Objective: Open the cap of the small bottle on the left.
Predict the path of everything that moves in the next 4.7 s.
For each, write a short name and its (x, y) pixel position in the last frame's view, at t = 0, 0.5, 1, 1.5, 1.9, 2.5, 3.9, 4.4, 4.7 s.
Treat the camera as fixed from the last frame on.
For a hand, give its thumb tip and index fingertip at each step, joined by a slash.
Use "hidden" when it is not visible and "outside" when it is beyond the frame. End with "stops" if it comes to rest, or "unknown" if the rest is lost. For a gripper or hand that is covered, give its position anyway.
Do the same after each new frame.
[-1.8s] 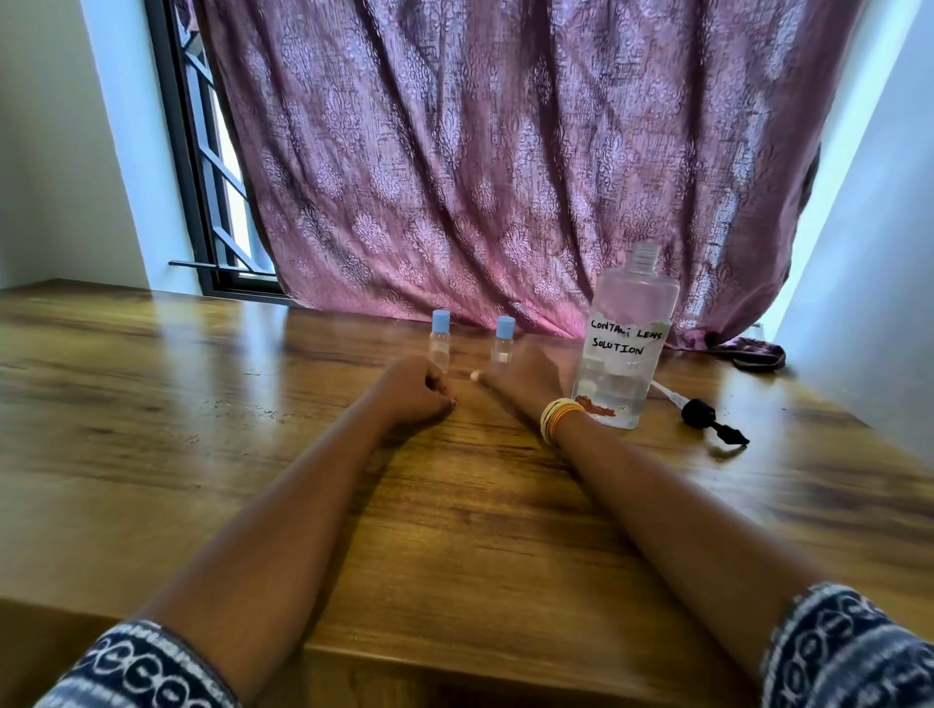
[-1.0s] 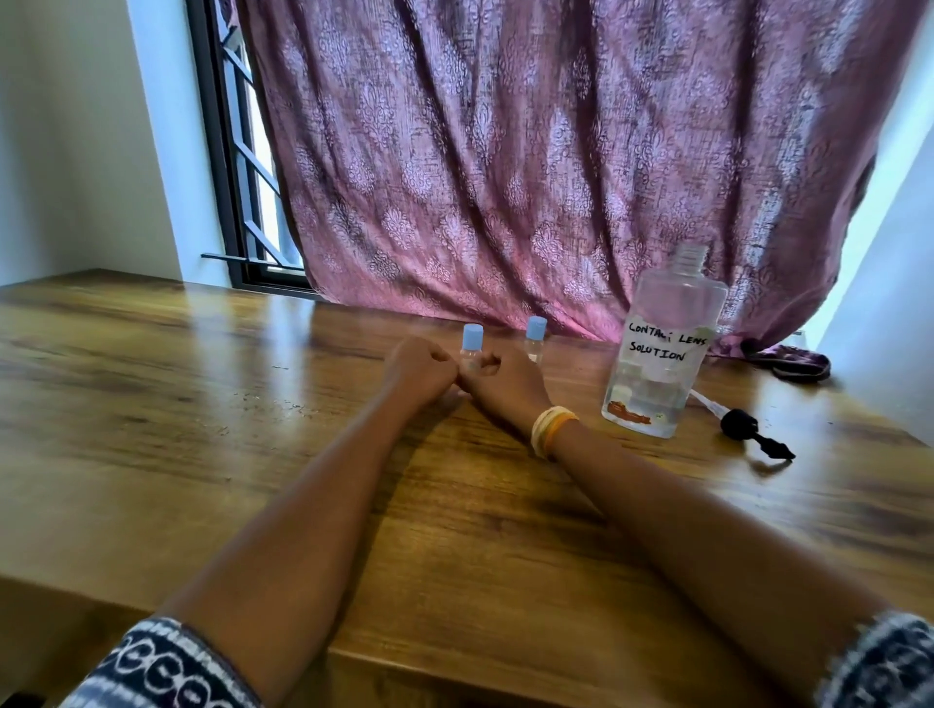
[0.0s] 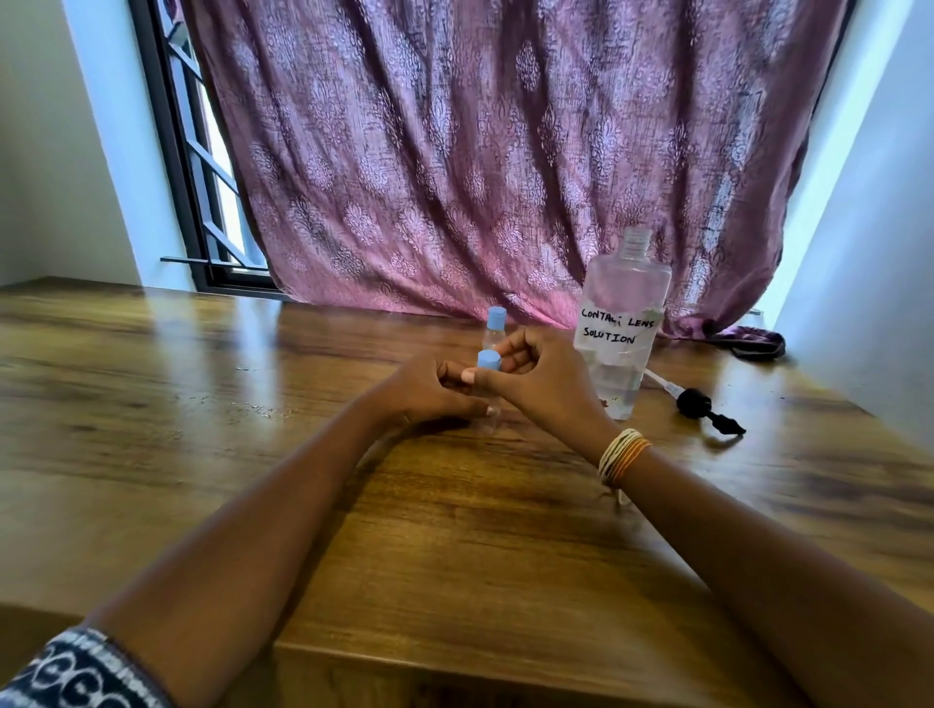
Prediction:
small blue screw cap: (489, 363) (491, 362) (492, 363) (490, 368) (489, 367) (491, 362) (504, 355) (517, 399) (516, 402)
left hand: (492, 413)/(490, 404) (492, 408)/(496, 398) (487, 412)/(496, 399) (490, 422)/(500, 401) (490, 422)/(496, 402) (487, 421)/(496, 401) (477, 421)/(485, 403) stops
right hand: (466, 374)/(492, 358) (473, 367)/(487, 356) (494, 364)/(481, 348) (488, 382)/(480, 335) (493, 368)/(481, 334) (476, 374)/(478, 324) (496, 361)/(485, 347) (511, 408)/(505, 371) (603, 290)/(624, 292)

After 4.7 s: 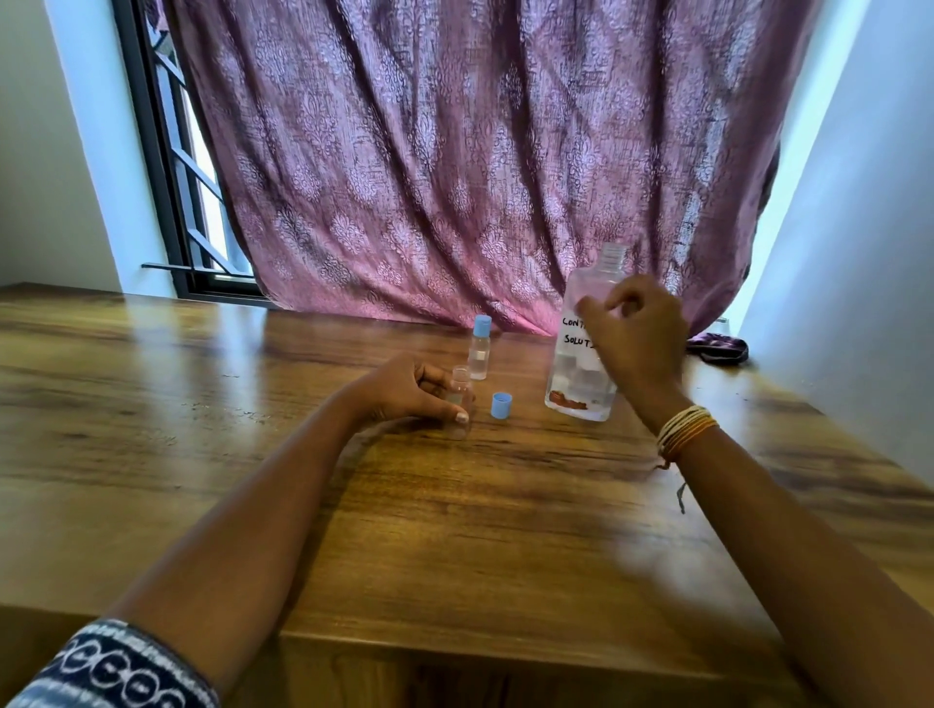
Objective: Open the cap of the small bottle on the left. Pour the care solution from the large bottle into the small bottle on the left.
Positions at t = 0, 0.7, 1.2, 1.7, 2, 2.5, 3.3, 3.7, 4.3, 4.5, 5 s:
small clear bottle: (460, 400) (459, 401) (466, 403) (476, 413) stops
large clear contact lens solution bottle: (593, 339) (591, 342) (576, 358) (567, 360) (565, 355) (568, 349) stops
left hand: (461, 424)/(468, 401) (461, 423)/(474, 395) (465, 405)/(478, 383) (485, 397)/(498, 388) (487, 395)/(497, 386) (480, 394)/(495, 386) stops
right hand: (581, 301)/(599, 303) (556, 330)/(592, 290) (534, 386)/(539, 321) (525, 386)/(522, 326) (522, 380)/(518, 325) (522, 369)/(518, 321) (521, 361)/(520, 318) stops

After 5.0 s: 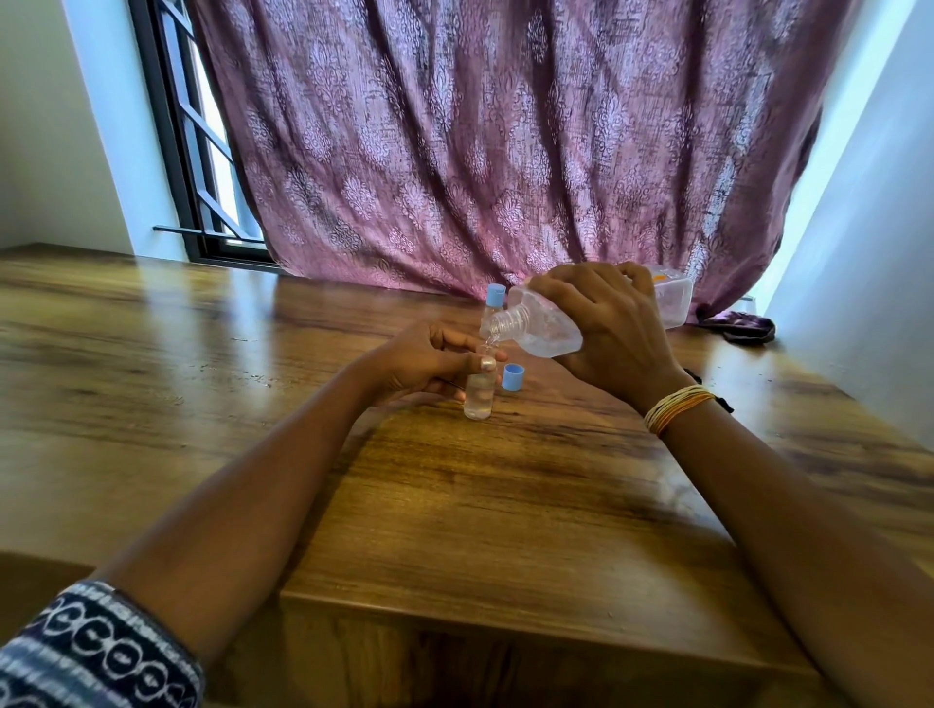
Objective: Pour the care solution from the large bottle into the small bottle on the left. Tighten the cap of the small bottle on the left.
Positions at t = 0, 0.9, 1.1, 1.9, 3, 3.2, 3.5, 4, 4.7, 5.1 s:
small blue screw cap: (512, 377) (512, 377) (512, 377) (512, 377) (512, 377) (512, 377) (512, 377) (525, 379) (504, 330) (498, 346)
left hand: (487, 367)/(504, 359) (486, 370)/(502, 359) (490, 370)/(505, 359) (489, 369)/(505, 359) (486, 369)/(501, 362) (487, 369)/(504, 360) (488, 369)/(504, 360) (488, 370)/(505, 360) (493, 390)/(501, 370) (493, 397)/(504, 378)
right hand: (535, 328)/(537, 284) (530, 333)/(535, 284) (528, 336)/(533, 284) (540, 321)/(579, 252) (582, 364)/(587, 328) (579, 367)/(583, 332) (576, 401)/(586, 396) (519, 380)/(503, 369) (503, 341)/(502, 316) (488, 357)/(494, 332)

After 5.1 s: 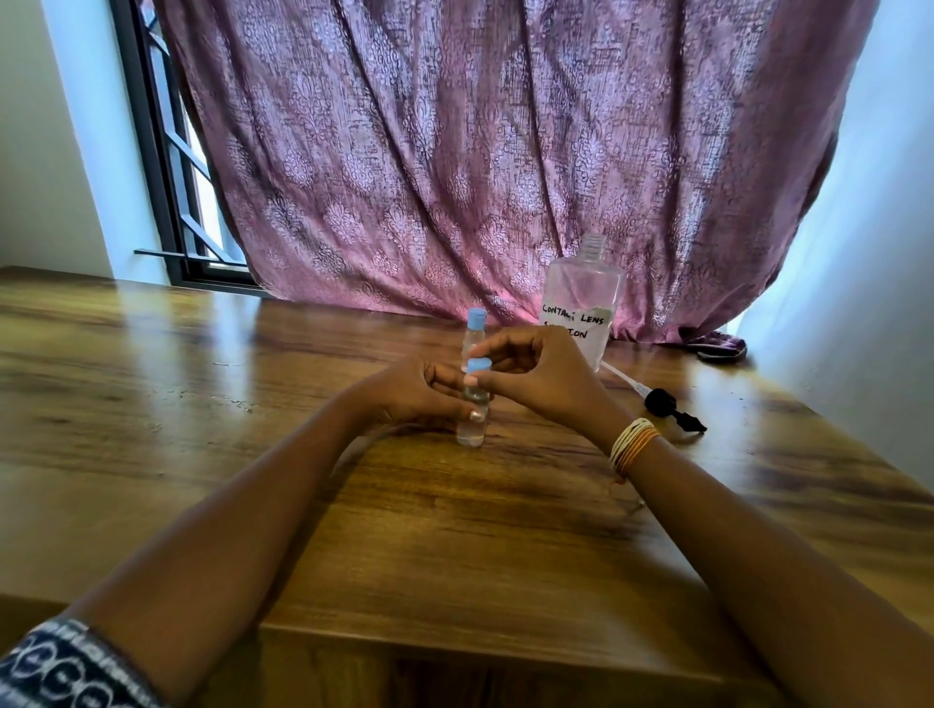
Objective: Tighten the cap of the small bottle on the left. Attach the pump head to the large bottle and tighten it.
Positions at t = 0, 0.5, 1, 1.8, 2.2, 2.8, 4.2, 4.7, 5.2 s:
small clear bottle: (471, 412) (472, 412) (472, 412) (472, 413) (471, 413) (459, 385) hidden (461, 389) (461, 389)
small blue screw cap: (477, 371) (479, 371) (478, 373) (478, 375) (477, 375) (462, 350) hidden hidden hidden
large clear contact lens solution bottle: (575, 326) (575, 326) (575, 326) (575, 326) (575, 326) (575, 326) (579, 328) (572, 345) (540, 367)
black pump head with tube: (661, 403) (661, 403) (661, 403) (661, 403) (661, 403) (661, 403) (671, 399) (731, 363) (778, 218)
left hand: (474, 420)/(485, 401) (473, 420)/(484, 405) (472, 419)/(484, 401) (472, 422)/(482, 404) (470, 421)/(480, 398) (458, 400)/(465, 373) (624, 282)/(583, 255) (616, 301)/(586, 288) (593, 314)/(565, 298)
right hand: (468, 382)/(474, 357) (466, 386)/(474, 339) (474, 384)/(481, 341) (480, 385)/(467, 352) (472, 386)/(467, 352) (468, 427)/(473, 381) (654, 410)/(660, 389) (713, 352)/(712, 370) (746, 197)/(731, 212)

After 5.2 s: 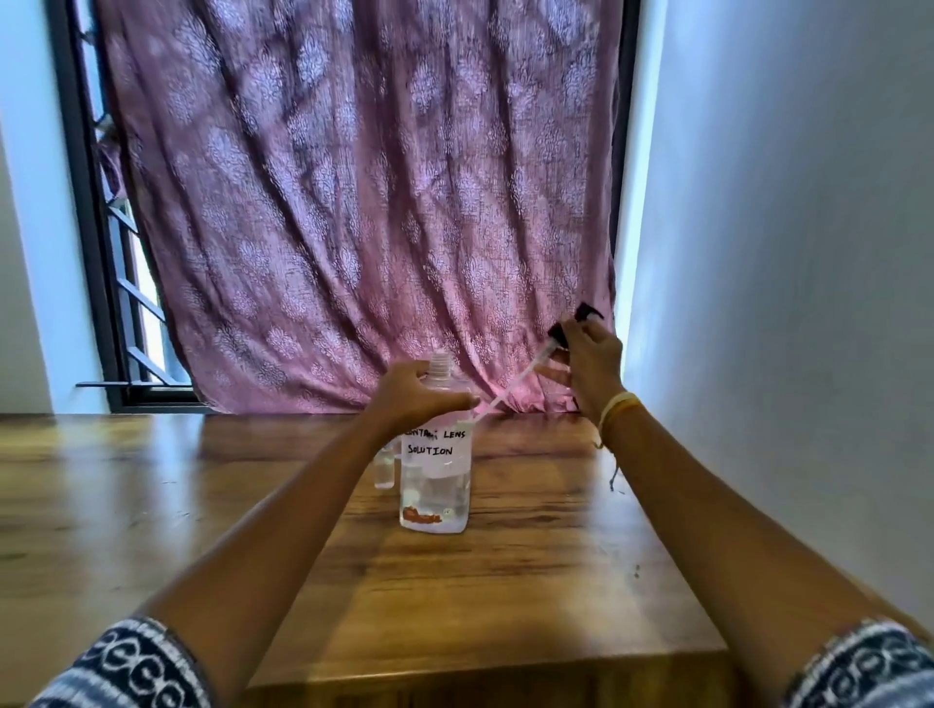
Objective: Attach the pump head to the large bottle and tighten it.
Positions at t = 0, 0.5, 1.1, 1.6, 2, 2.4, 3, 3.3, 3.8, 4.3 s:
black pump head with tube: (563, 333) (519, 183) (487, 153) (444, 274) (442, 321) (430, 357) (436, 360) (445, 362) stops
left hand: (472, 403)/(454, 392) (473, 415)/(456, 394) (474, 418)/(455, 398) (476, 417)/(456, 397) (477, 409)/(455, 391) (458, 391)/(448, 388) (451, 402)/(443, 393) (448, 405)/(446, 394) (461, 414)/(454, 396) (467, 411)/(452, 394)
right hand: (560, 313)/(555, 322) (516, 165)/(512, 186) (480, 132)/(484, 149) (438, 270)/(445, 279) (438, 313)/(438, 321) (420, 352)/(429, 350) (441, 369)/(429, 348) (433, 377)/(435, 352) (445, 375)/(445, 350) (457, 362)/(444, 346)

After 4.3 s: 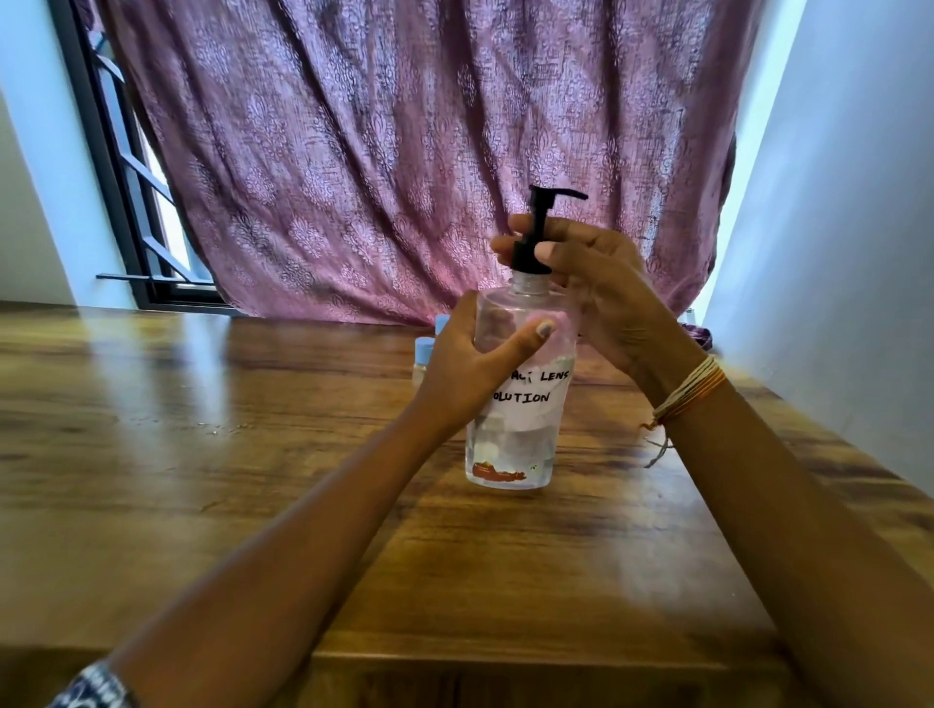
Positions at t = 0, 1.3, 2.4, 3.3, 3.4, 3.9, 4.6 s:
large clear contact lens solution bottle: (520, 385) (519, 386) (521, 388) (522, 388) (522, 389) (523, 385) (532, 345)
left hand: (544, 325)/(520, 302) (544, 328)/(519, 303) (546, 330)/(522, 301) (547, 335)/(522, 305) (550, 333)/(520, 306) (546, 339)/(518, 308) (515, 427)/(494, 388)
right hand: (534, 255)/(515, 234) (521, 258)/(519, 222) (522, 281)/(531, 254) (543, 267)/(523, 244) (541, 268)/(524, 243) (532, 367)/(516, 321) (520, 402)/(530, 356)

